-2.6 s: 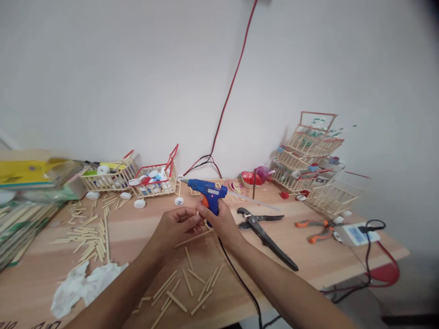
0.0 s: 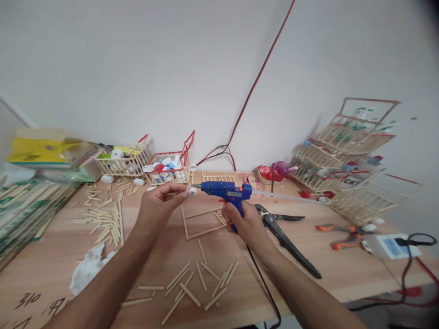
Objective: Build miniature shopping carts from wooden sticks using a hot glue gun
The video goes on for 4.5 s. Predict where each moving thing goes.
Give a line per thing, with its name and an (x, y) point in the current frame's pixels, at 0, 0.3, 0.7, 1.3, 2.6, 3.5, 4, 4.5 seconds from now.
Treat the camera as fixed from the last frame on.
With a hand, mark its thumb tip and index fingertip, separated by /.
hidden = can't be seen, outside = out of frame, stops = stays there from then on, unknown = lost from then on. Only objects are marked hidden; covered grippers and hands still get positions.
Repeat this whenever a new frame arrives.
blue hot glue gun: (230, 193) (231, 193) (231, 196) (228, 199) (241, 190) (371, 236) (370, 241) (362, 242)
short wooden stick: (189, 187) (189, 187) (184, 186) (179, 185) (190, 195) (192, 194) (194, 197) (199, 201)
left hand: (190, 193)/(186, 190) (191, 193)/(187, 190) (187, 189)/(182, 186) (177, 183)/(176, 188) (192, 194)/(188, 194) (194, 196)/(189, 191) (196, 197)/(192, 192) (201, 202)/(197, 198)
right hand: (225, 201)/(225, 213) (225, 200)/(226, 213) (225, 203)/(222, 214) (221, 209)/(219, 219) (235, 197)/(231, 210) (359, 235)/(351, 236) (367, 249)/(357, 252) (361, 255)/(360, 258)

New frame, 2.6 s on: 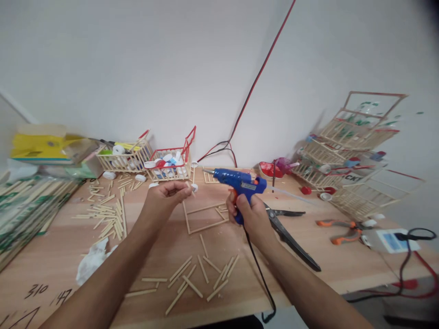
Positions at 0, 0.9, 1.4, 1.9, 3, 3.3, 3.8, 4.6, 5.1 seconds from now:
blue hot glue gun: (243, 185) (365, 228) (362, 232) (357, 235) (359, 241) stops
short wooden stick: (191, 190) (193, 190) (196, 192) (200, 197) (207, 206) (226, 190) (230, 185) (229, 197) (221, 182)
rectangular wooden stick frame: (206, 218) (206, 218) (206, 218) (206, 218) (206, 218) (206, 218) (203, 218) (195, 225) (206, 196)
left hand: (193, 189)/(189, 189) (196, 191)/(191, 186) (198, 192)/(193, 188) (203, 197)/(199, 193) (209, 206)/(203, 203) (198, 202)/(194, 201) (185, 209)/(179, 216) (180, 203)/(178, 207) (199, 196)/(192, 195)
right hand: (237, 192)/(233, 205) (359, 229)/(350, 230) (366, 243)/(356, 245) (360, 248)/(359, 251) (209, 210)/(209, 211) (225, 191)/(224, 196) (230, 186)/(231, 192) (230, 197)/(234, 203) (223, 187)/(222, 190)

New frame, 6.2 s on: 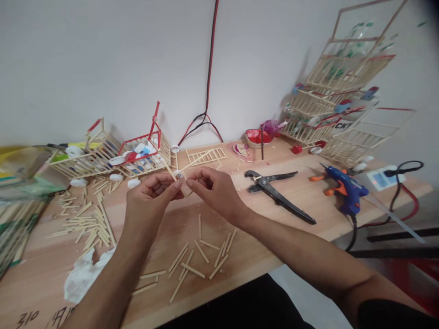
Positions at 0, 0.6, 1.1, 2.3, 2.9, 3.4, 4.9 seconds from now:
short wooden stick: (185, 179) (185, 181) (185, 182) (174, 181) (168, 182) (167, 176) (166, 179)
rectangular wooden stick frame: (195, 175) (195, 177) (195, 177) (192, 169) (184, 178) (184, 175) (180, 175)
left hand: (184, 182)/(179, 180) (185, 183)/(180, 181) (185, 185)/(181, 182) (173, 179)/(167, 178) (168, 179)/(164, 177) (175, 182)/(172, 183) (164, 176)/(162, 174)
right hand: (188, 182)/(190, 186) (188, 184)/(190, 187) (187, 184)/(190, 187) (224, 144)/(224, 146) (208, 157)/(208, 170) stops

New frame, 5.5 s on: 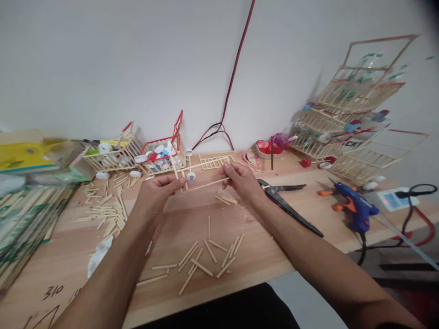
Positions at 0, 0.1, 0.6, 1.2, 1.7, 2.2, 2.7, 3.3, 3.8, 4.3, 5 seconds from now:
short wooden stick: (185, 181) (185, 181) (186, 181) (185, 182) (178, 191) (175, 196) stops
rectangular wooden stick frame: (204, 175) (204, 176) (205, 175) (204, 177) (194, 188) (192, 192) (192, 192) (192, 192) (192, 192) (190, 192) (194, 189)
left hand: (188, 178)/(185, 184) (188, 177)/(185, 185) (188, 177)/(185, 183) (182, 180)/(178, 185) (183, 190)/(173, 196) (176, 194)/(167, 201) (175, 178)/(167, 196) (217, 201)/(215, 191) (164, 184)/(157, 193) (170, 194)/(165, 203) (176, 196)/(167, 193)
right hand: (224, 163)/(222, 174) (224, 163)/(221, 174) (224, 163)/(221, 174) (222, 166)/(219, 175) (216, 180)/(213, 182) (225, 185)/(220, 189) (224, 200)/(222, 198) (220, 199)/(221, 204) (223, 178)/(222, 180) (215, 177)/(213, 183) (213, 174)/(214, 174)

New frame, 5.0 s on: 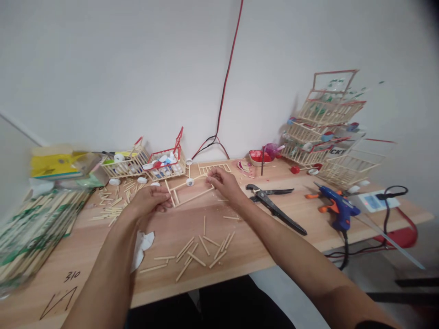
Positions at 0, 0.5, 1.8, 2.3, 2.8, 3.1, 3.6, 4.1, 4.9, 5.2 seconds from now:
short wooden stick: (176, 196) (174, 184) (164, 184) (166, 185) stops
rectangular wooden stick frame: (191, 190) (191, 180) (179, 181) (180, 182) (181, 183) (181, 183) (177, 183) (171, 185) stops
short wooden stick: hidden hidden hidden hidden hidden hidden (154, 172) (156, 181) stops
left hand: (177, 197)/(169, 195) (173, 184)/(169, 183) (159, 187)/(162, 184) (158, 189)/(162, 185) (150, 180)/(152, 179) (166, 177)/(168, 173) (157, 178)/(157, 173) (150, 184)/(152, 179) stops
right hand: (208, 179)/(209, 179) (212, 171)/(214, 172) (199, 183)/(201, 182) (200, 183)/(201, 182) (207, 175)/(207, 176) (209, 170)/(211, 174) (191, 181)/(194, 185) (175, 180)/(176, 185) (172, 183)/(173, 187) (172, 182)/(173, 187)

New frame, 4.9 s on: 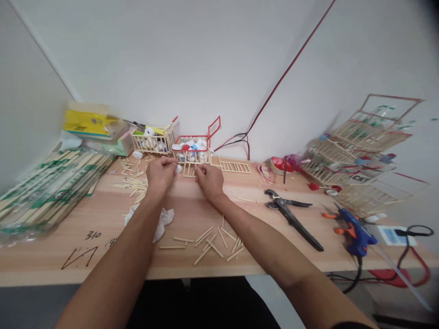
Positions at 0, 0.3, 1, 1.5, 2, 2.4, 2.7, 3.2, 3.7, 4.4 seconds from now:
blue hot glue gun: (357, 232) (357, 232) (357, 232) (357, 232) (357, 232) (357, 232) (357, 232) (357, 232) (340, 220) (302, 193)
rectangular wooden stick frame: (195, 170) (195, 170) (194, 169) (203, 169) (214, 167) stops
short wooden stick: (178, 163) (178, 163) (179, 163) (203, 173) (210, 158) (255, 173) (239, 172) (238, 171) (237, 175) (211, 157)
left hand: (175, 165)/(178, 161) (175, 164)/(178, 162) (176, 164)/(178, 161) (209, 174)/(205, 167) (213, 156)/(210, 152) (260, 169)/(252, 170) (249, 171)/(237, 168) (245, 175)/(237, 169) (245, 178)/(237, 175) (219, 159)/(214, 157)
right hand: (195, 168)/(195, 173) (195, 168)/(195, 173) (196, 167)/(196, 171) (206, 168)/(204, 174) (239, 190)/(234, 205) (282, 204)/(264, 210) (313, 219)/(311, 218) (353, 225)/(343, 225) unknown

